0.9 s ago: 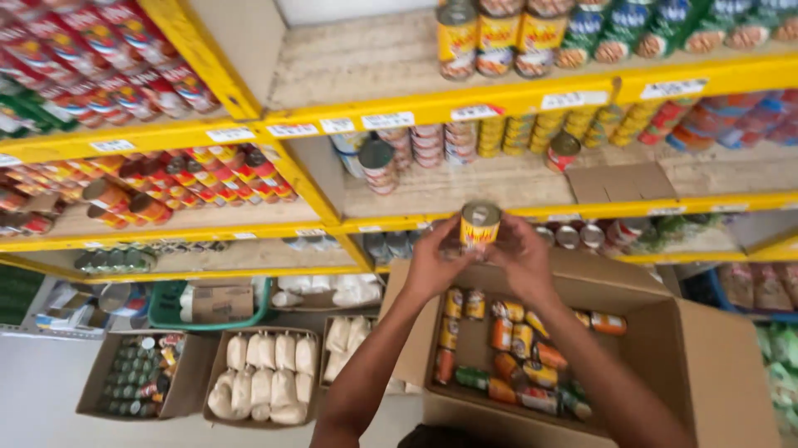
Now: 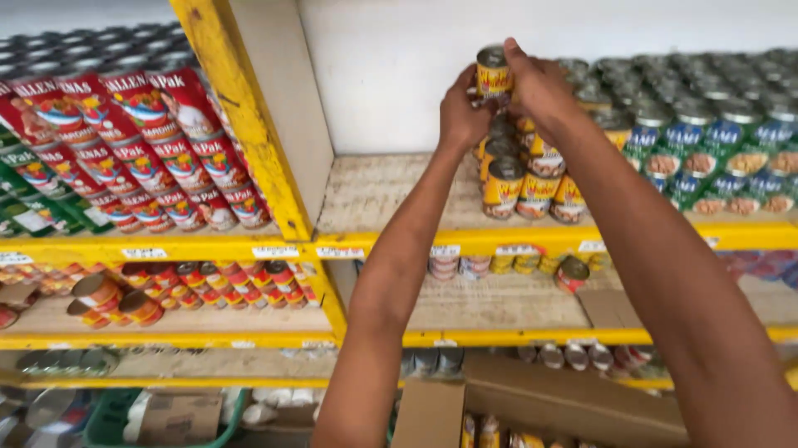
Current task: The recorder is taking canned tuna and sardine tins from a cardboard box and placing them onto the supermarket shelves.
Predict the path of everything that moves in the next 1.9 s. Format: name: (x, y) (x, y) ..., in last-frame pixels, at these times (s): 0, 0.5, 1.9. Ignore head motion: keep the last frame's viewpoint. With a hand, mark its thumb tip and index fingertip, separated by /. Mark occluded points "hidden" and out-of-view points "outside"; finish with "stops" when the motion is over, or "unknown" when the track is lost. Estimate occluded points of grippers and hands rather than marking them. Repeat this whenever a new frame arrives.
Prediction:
yellow-labelled tin can: (494, 75) (495, 88) (507, 114)
left hand: (498, 101)/(482, 63) (497, 109)/(484, 81) (491, 170)/(478, 154)
right hand: (509, 43)/(494, 67) (508, 39)/(512, 64) (641, 335)/(613, 317)

